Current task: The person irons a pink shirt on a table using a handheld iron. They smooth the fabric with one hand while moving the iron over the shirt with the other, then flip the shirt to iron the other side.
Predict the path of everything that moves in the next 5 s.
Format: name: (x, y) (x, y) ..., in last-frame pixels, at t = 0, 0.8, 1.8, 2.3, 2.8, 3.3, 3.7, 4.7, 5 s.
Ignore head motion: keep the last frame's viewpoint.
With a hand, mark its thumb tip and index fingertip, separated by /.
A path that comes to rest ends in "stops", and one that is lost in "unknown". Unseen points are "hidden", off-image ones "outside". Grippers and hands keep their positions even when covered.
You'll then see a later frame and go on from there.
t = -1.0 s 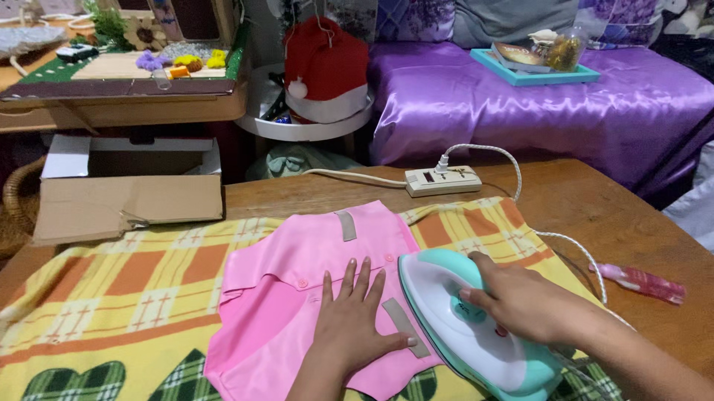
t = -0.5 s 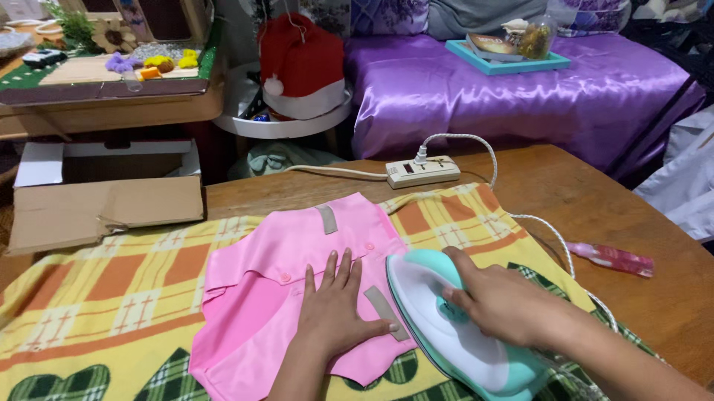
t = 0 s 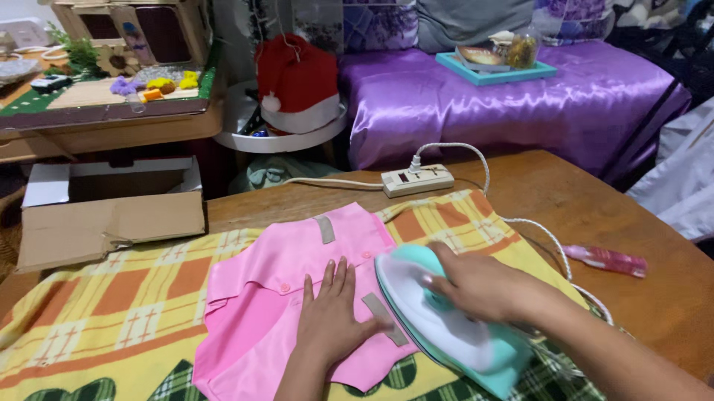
teal and white iron: (448, 315) (438, 322) (417, 318) (406, 310) (410, 324) (410, 337) (411, 332) (401, 329) (400, 327)
left hand: (384, 317)/(347, 265) (325, 266)/(301, 243) (348, 270)/(318, 238) (298, 266)/(280, 243) (311, 268)/(288, 246) (314, 325)/(290, 287) (310, 319)/(284, 283) (310, 317)/(285, 277) (310, 315)/(285, 276)
right hand: (423, 280)/(433, 247) (413, 289)/(408, 258) (390, 280)/(394, 253) (377, 270)/(388, 252) (381, 282)/(388, 254) (386, 304)/(384, 269) (385, 306)/(383, 270) (373, 300)/(372, 267) (374, 300)/(377, 272)

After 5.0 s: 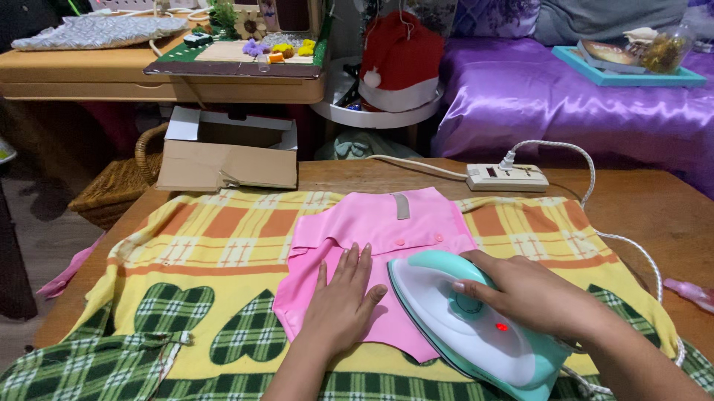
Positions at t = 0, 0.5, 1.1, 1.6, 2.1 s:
teal and white iron: (474, 319) (462, 310) (459, 312) (427, 294) (441, 314)
left hand: (384, 287)/(365, 247) (385, 288)/(364, 247) (364, 273)/(345, 241) (297, 250)/(305, 229) (349, 286)/(345, 275)
right hand: (454, 285)/(458, 262) (440, 270)/(449, 256) (439, 272)/(452, 263) (398, 256)/(406, 247) (421, 273)/(432, 261)

